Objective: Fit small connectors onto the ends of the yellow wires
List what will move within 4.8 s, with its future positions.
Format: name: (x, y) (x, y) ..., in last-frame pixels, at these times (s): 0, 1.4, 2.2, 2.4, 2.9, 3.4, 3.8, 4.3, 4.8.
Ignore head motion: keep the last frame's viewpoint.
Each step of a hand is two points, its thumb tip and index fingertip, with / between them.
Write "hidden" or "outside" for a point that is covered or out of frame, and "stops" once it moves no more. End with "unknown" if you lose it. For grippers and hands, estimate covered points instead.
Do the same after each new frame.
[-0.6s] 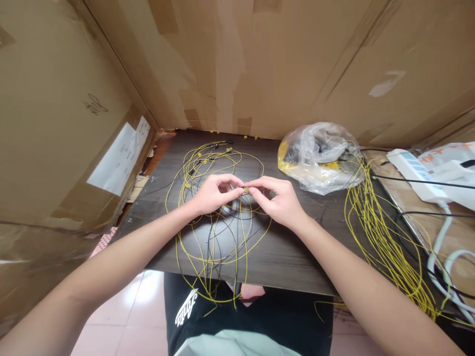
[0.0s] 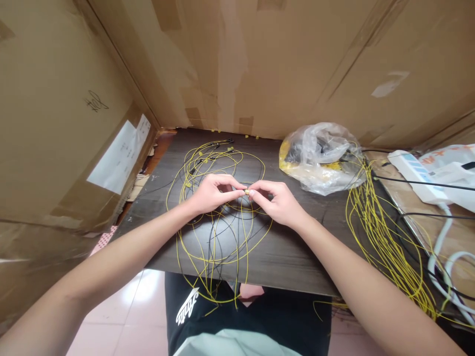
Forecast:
right hand: (248, 192)/(246, 198) (251, 188)/(247, 189) (250, 189)/(247, 189) (248, 191)/(247, 190) (248, 192)/(244, 192) (250, 192)/(245, 195) (249, 191)/(245, 193) (249, 191)/(245, 190) (252, 190)/(244, 188)

